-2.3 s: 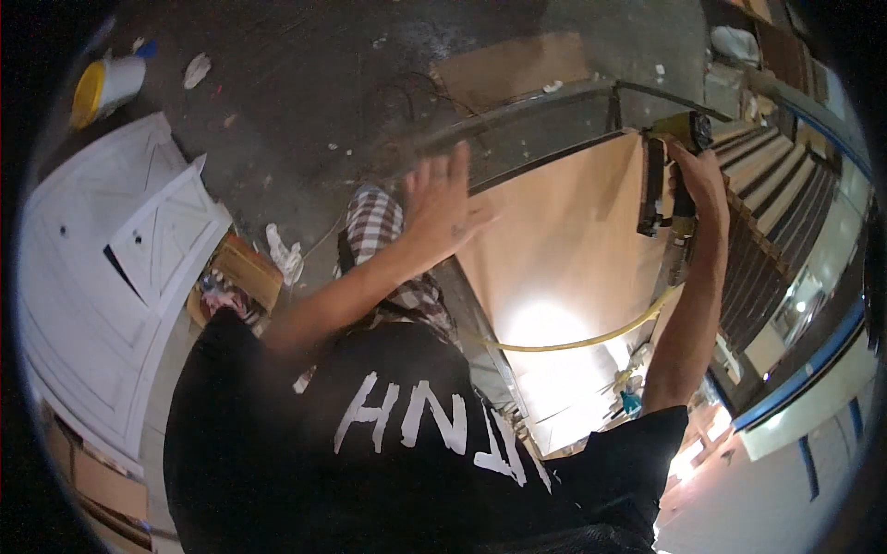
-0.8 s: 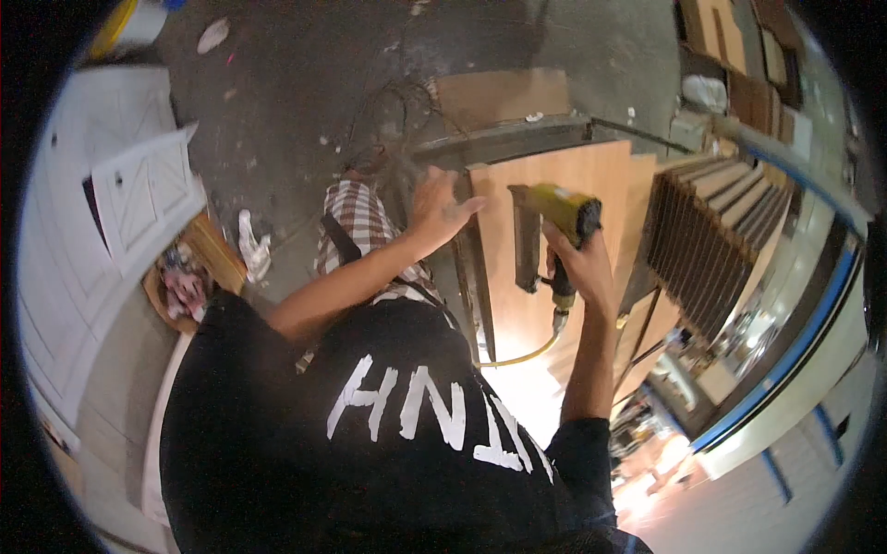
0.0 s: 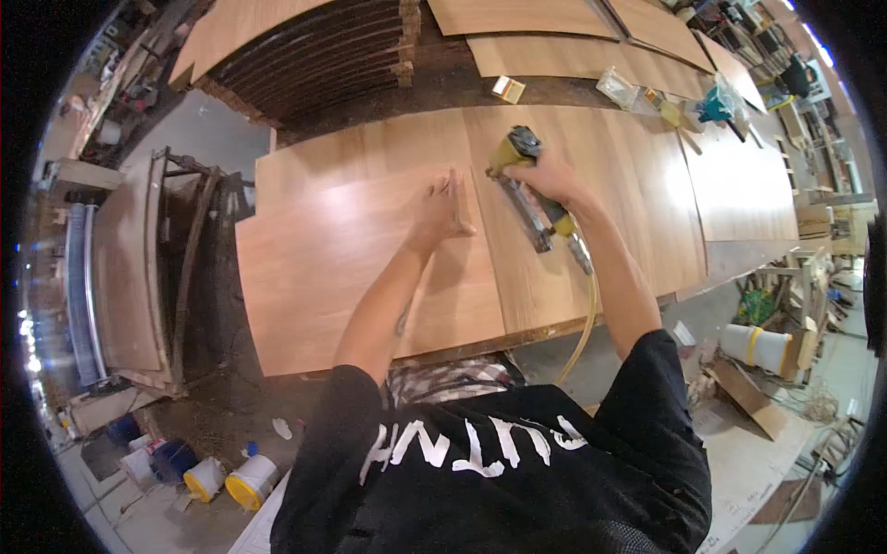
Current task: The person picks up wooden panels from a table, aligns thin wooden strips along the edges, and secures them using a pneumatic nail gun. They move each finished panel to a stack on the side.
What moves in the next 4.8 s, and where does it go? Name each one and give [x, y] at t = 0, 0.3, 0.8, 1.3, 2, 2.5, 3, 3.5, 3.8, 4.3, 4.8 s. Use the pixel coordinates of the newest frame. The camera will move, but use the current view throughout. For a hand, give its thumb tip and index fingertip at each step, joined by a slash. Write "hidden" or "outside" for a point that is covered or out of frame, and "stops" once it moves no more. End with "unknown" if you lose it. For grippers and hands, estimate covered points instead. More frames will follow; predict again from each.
yellow pneumatic nail gun: [532, 183] [507, 157] [502, 156] [502, 158] [502, 156] [528, 166] [571, 205] stops
light wooden panel: [363, 270] [363, 270] [363, 270] [363, 270] [363, 270] [363, 270] [363, 270] [339, 297] [344, 304] [351, 296] [391, 72]
left hand: [471, 234]/[452, 173] [470, 237]/[457, 172] [471, 234]/[457, 179] [469, 237]/[454, 174] [469, 236]/[457, 172] [430, 245]/[413, 209] [264, 360]/[268, 359] [258, 349]/[260, 342] [266, 346]/[269, 336] [253, 316]/[259, 293] [227, 85]/[249, 70]
right hand: [508, 171]/[519, 179] [480, 144]/[488, 149] [480, 147]/[493, 152] [477, 148]/[491, 152] [477, 146]/[492, 151] [506, 155]/[523, 160] [512, 291]/[534, 270] [485, 347]/[490, 355] [474, 343]/[468, 341] [501, 397]/[505, 369] [530, 294]/[518, 257]

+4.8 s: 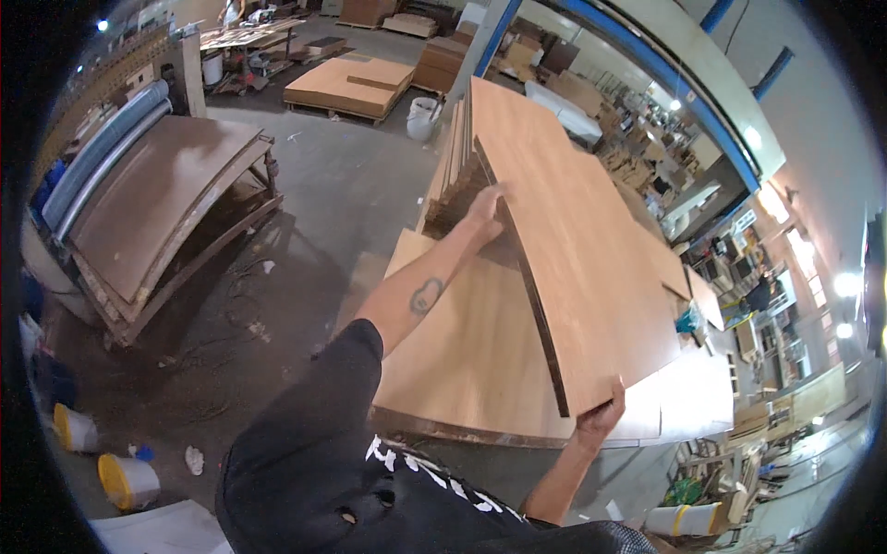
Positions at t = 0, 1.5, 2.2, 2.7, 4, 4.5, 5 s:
yellow pneumatic nail gun: [592, 368] [592, 368] [592, 368] [592, 368] [585, 370] [527, 394] [432, 371]
light wooden panel: [575, 249] [531, 147] [531, 135] [528, 132] [542, 132] stops
left hand: [509, 184]/[515, 187] [451, 161]/[438, 154] [432, 142]/[419, 127] [427, 140]/[411, 129] [316, 343]/[314, 349] [240, 506]/[246, 512] [217, 404]/[220, 412]
right hand: [616, 378]/[606, 364] [581, 224]/[594, 217] [561, 209]/[581, 197] [566, 210]/[578, 198] [577, 373]/[584, 372] [512, 386]/[521, 398] [402, 367]/[412, 380]

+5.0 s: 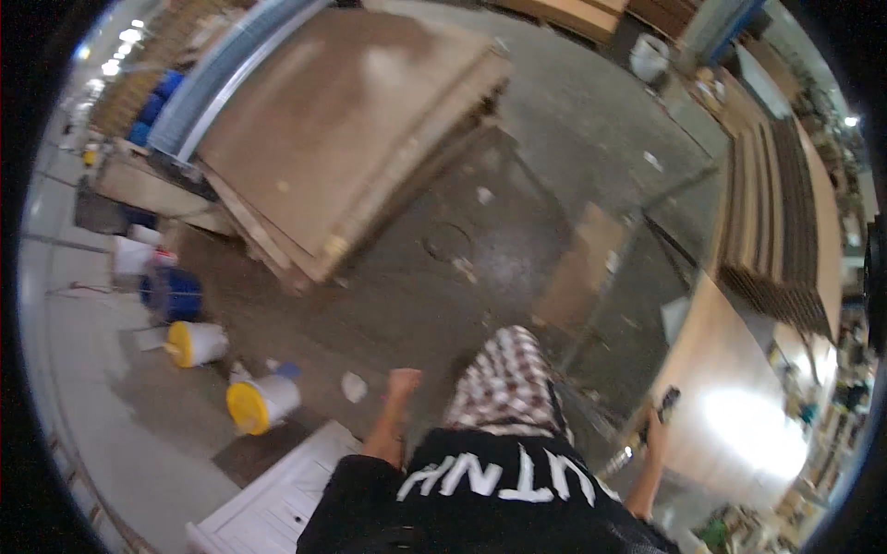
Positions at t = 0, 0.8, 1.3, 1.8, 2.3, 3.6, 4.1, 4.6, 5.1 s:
yellow pneumatic nail gun: [661, 413] [648, 201] [639, 171] [675, 145] [770, 162] [768, 258] [779, 256] [787, 255] [787, 255]
left hand: [413, 378]/[414, 383] [454, 216]/[452, 216] [532, 76]/[531, 81] [608, 71]/[605, 73] [676, 87]/[675, 87] [801, 281]/[797, 284] [805, 289]/[804, 292] [804, 286]/[802, 290] [803, 284]/[802, 285]
right hand: [644, 408]/[642, 414] [644, 203]/[646, 217] [631, 171]/[629, 179] [674, 154]/[666, 154] [772, 169]/[770, 168] [761, 261]/[757, 264] [768, 249]/[770, 253] [768, 236]/[767, 238] [751, 224]/[747, 229]

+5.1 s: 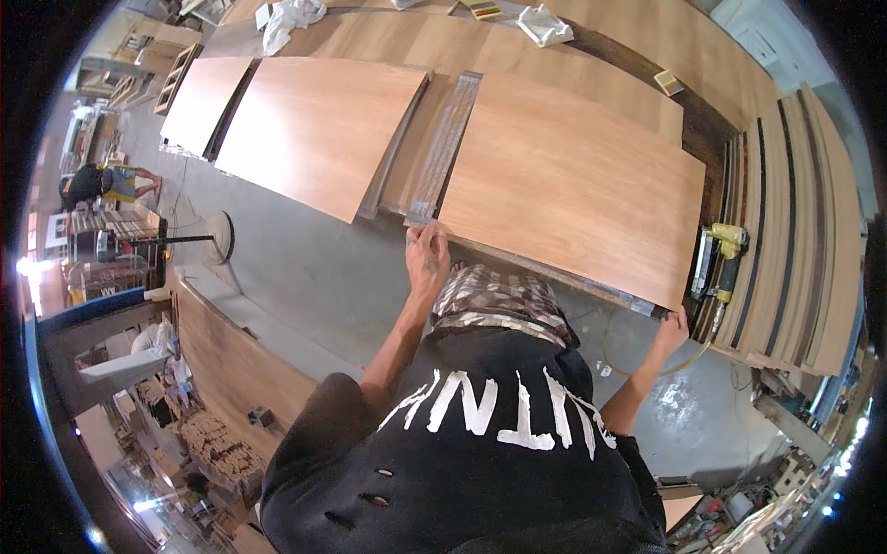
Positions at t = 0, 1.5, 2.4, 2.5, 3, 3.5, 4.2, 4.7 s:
left hand: [442, 234]/[440, 231] [405, 222]/[404, 211] [407, 221]/[408, 219] [408, 221]/[409, 219] [405, 219]/[406, 216] [403, 215]/[400, 210] [634, 262]/[641, 233] [638, 263]/[644, 233]
right hand: [671, 314]/[677, 304] [639, 314]/[655, 307] [635, 309]/[651, 310] [636, 309]/[651, 311] [635, 311]/[647, 314] [633, 303]/[644, 307] [629, 311]/[641, 305] [718, 262]/[736, 255]

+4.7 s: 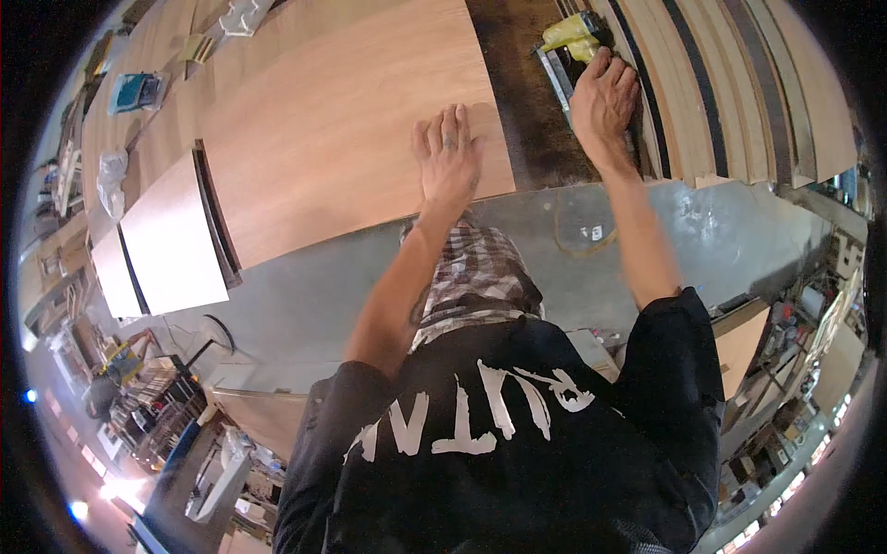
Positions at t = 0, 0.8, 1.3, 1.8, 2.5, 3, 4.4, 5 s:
yellow pneumatic nail gun: [574, 58] [574, 230] [562, 226] [568, 227] [215, 132] [212, 95] [238, 74] [232, 72]
left hand: [480, 142]/[459, 109] [484, 144]/[463, 112] [486, 144]/[463, 113] [485, 147]/[465, 116] [264, 110]/[245, 115] [254, 104]/[241, 105] [292, 237]/[311, 245] [298, 233]/[317, 242]
right hand: [589, 75]/[607, 51] [560, 225]/[563, 217] [548, 229]/[556, 224] [551, 227]/[568, 224] [214, 131]/[239, 124] [209, 99]/[222, 90] [223, 81]/[232, 72] [220, 82]/[230, 71]

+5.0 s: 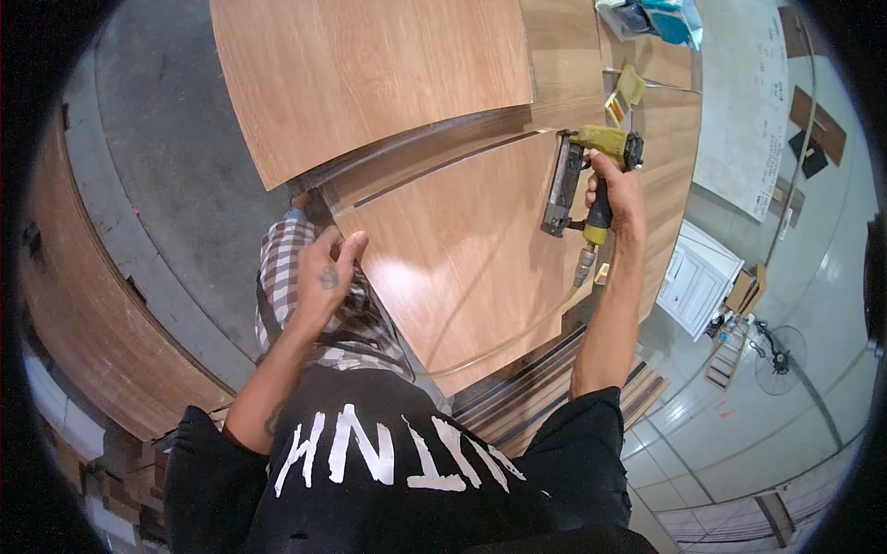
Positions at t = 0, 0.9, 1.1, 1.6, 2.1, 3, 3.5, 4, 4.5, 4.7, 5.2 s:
yellow pneumatic nail gun: [592, 176] [429, 243] [398, 254] [404, 252] [399, 260] [536, 406] [560, 352] [562, 354] [558, 348] [567, 348] [570, 334]
left hand: [360, 235]/[346, 254] [367, 229]/[353, 245] [358, 236]/[355, 235] [369, 232]/[359, 238] [361, 238]/[357, 238] [473, 320]/[510, 302] [510, 317]/[545, 303] [511, 321]/[545, 302] [508, 320]/[537, 300] [434, 272]/[445, 235] [295, 164]/[273, 120]
right hand: [592, 153]/[592, 162] [416, 248]/[426, 233] [382, 264]/[389, 250] [385, 262]/[397, 253] [381, 271]/[390, 254] [536, 394]/[525, 397] [562, 343]/[555, 345] [563, 342]/[555, 347] [561, 337]/[553, 341] [572, 329]/[560, 336] [455, 363]/[463, 363]

